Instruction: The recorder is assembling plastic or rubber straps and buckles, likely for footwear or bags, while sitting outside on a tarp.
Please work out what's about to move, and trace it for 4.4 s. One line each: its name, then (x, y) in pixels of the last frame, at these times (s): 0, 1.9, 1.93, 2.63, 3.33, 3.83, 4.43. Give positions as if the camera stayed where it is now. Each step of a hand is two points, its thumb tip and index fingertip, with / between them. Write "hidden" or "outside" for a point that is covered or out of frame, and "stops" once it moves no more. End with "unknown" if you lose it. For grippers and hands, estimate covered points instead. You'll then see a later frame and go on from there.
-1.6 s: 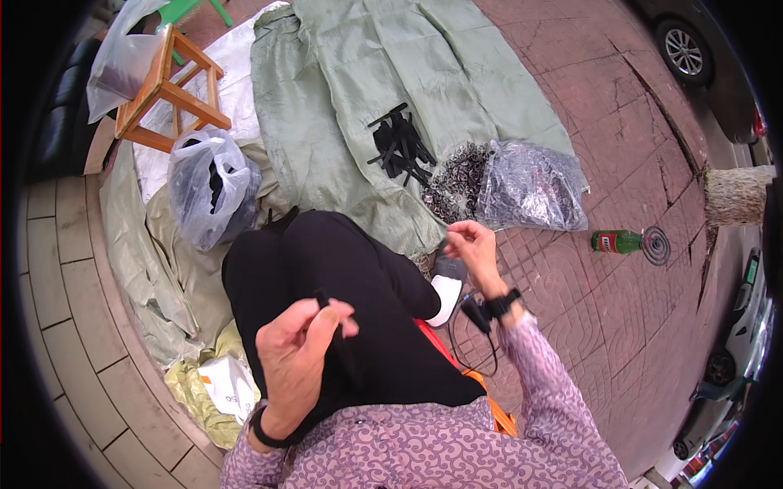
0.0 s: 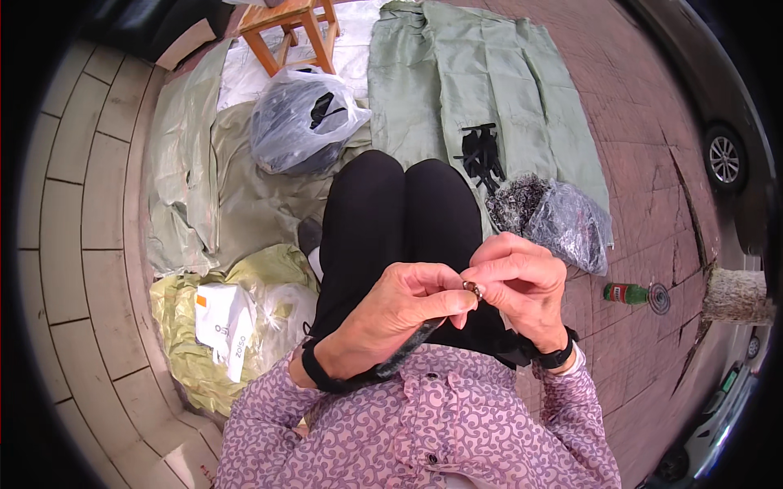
black strap: (418, 336) (438, 253) (438, 254) (436, 270) (448, 336) (442, 394) (435, 398)
small metal buckle: (471, 289) (419, 244) (419, 244) (433, 267) (427, 338) (428, 395) (438, 398)
left hand: (468, 296)/(475, 303) (408, 235)/(413, 231) (409, 237)/(414, 233) (419, 275)/(429, 252) (422, 339)/(408, 343) (417, 398)/(413, 405) (415, 401)/(411, 410)
right hand: (471, 289)/(469, 275) (458, 263)/(453, 255) (457, 264)/(452, 256) (446, 276)/(441, 267) (429, 348)/(429, 328) (440, 402)/(443, 392) (445, 401)/(449, 391)

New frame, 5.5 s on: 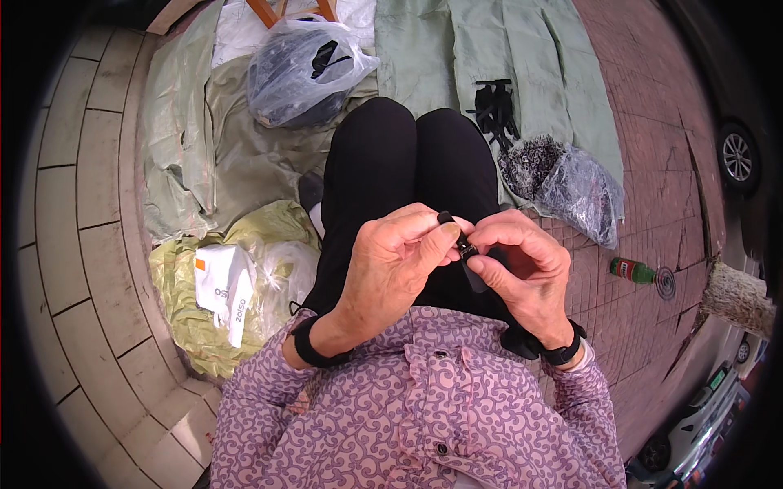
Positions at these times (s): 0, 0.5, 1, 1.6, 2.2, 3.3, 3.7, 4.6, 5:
black strap: (465, 251) (471, 257) (478, 258) (485, 262) (486, 271) (485, 275) (489, 285) (453, 258) (452, 262)
small metal buckle: (467, 251) (477, 262) (484, 262) (488, 259) (488, 256) (483, 253) (482, 263) (451, 222) (456, 235)
left hand: (456, 231)/(463, 232) (460, 227)/(467, 236) (467, 229)/(472, 229) (468, 222)/(479, 219) (467, 242)/(475, 226) (474, 266)/(475, 233) (473, 269)/(473, 251) (443, 235)/(440, 214) (445, 245)/(441, 230)
right hand: (471, 269)/(476, 239) (476, 272)/(478, 253) (482, 269)/(488, 252) (487, 266)/(496, 253) (485, 266)/(495, 256) (483, 257)/(492, 237) (483, 265)/(486, 248) (464, 271)/(460, 224) (459, 252)/(463, 234)

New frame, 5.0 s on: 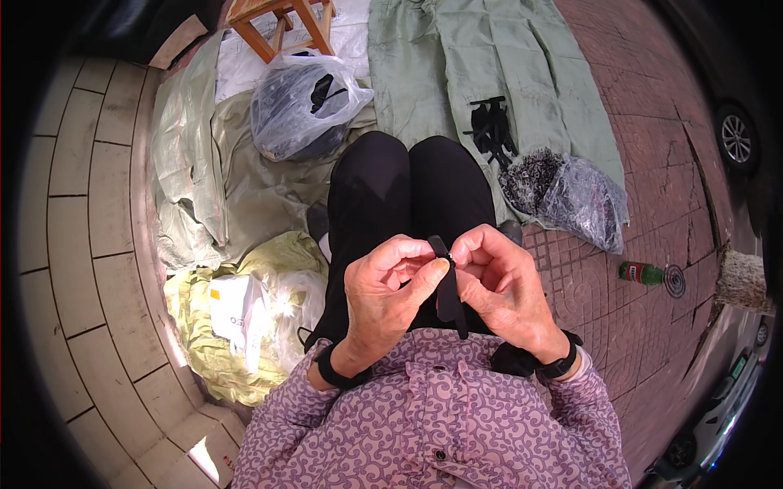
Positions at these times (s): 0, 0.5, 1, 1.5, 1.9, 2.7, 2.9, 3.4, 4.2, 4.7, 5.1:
black strap: (447, 284) (461, 285) (451, 284) (404, 257) (516, 226) (538, 240) (516, 226) (472, 222) (469, 214) (463, 218) (464, 221)
small metal buckle: (449, 258) (453, 267) hidden hidden hidden hidden (511, 248) (473, 239) (470, 233) (465, 238) (467, 243)
left hand: (440, 268)/(434, 255) (442, 271)/(438, 269) (440, 279)/(439, 274) (425, 266)/(423, 263) (498, 241)/(514, 223) (525, 256)/(526, 253) (515, 261)/(517, 244) (479, 246)/(477, 248) (475, 246)/(465, 246) (468, 247)/(472, 243) (462, 250)/(465, 239)
right hand: (453, 274)/(455, 257) (460, 274)/(458, 268) (464, 277)/(460, 273) (426, 270)/(437, 270) (514, 244)/(534, 234) (528, 271)/(527, 257) (508, 275)/(500, 265) (482, 276)/(471, 272) (478, 270)/(462, 282) (472, 282)/(469, 288) (508, 247)/(491, 226)

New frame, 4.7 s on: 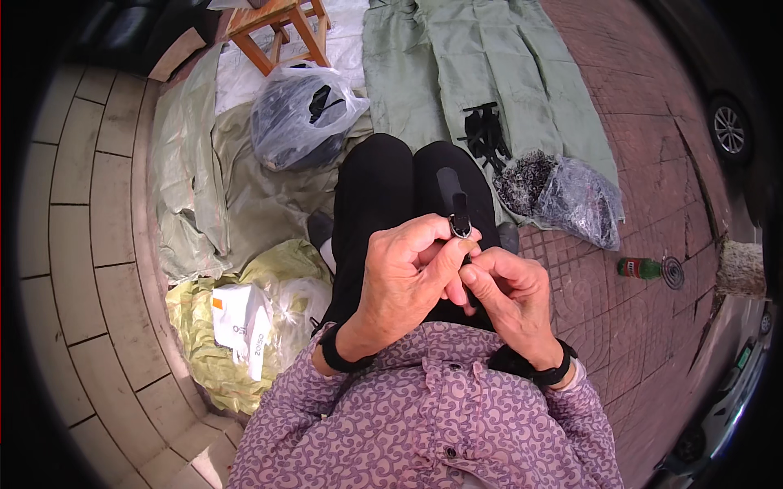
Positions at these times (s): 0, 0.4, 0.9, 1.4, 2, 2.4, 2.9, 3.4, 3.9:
black strap: (458, 210) (458, 211) (458, 218) (449, 229) (477, 234) (470, 251) (483, 259) (534, 201) (490, 159)
small metal buckle: (460, 229) (462, 233) (461, 238) (466, 252) (470, 261) (465, 254) (468, 271) (546, 200) hidden
left hand: (463, 237)/(467, 234) (457, 241)/(460, 229) (452, 245)/(457, 232) (452, 261)/(458, 252) (464, 280)/(469, 270) (455, 259)/(454, 269) (455, 278)/(455, 288) (424, 236)/(430, 248) (432, 236)/(433, 251)
right hand: (469, 271)/(466, 278) (500, 233)/(484, 215) (493, 247)/(487, 245) (482, 244)/(483, 252) (472, 233)/(466, 237) (476, 234)/(468, 241) (483, 248)/(480, 258) (551, 192)/(553, 201) (486, 144)/(485, 144)

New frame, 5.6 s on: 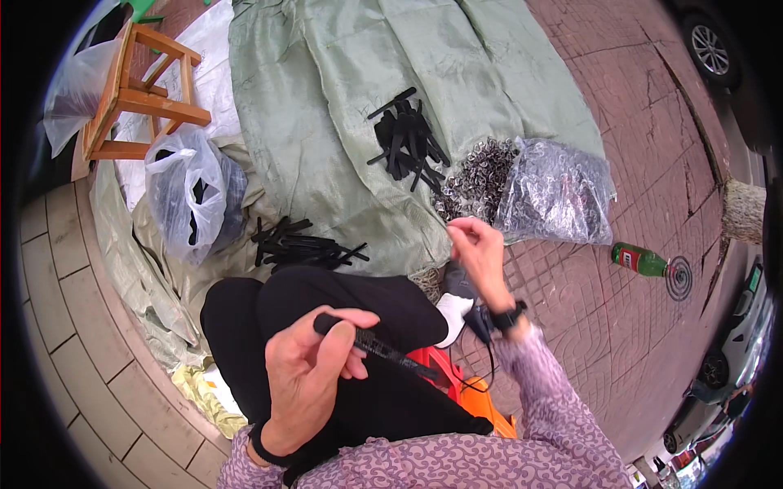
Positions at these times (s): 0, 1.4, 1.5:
black strap: (377, 347) (366, 447) (374, 453)
small metal buckle: (445, 225) (344, 425) (343, 425)
left hand: (349, 326)/(367, 322) (340, 445)/(358, 447) (341, 448)/(357, 451)
right hand: (452, 239)/(450, 233) (352, 435)/(348, 416) (354, 439)/(345, 418)

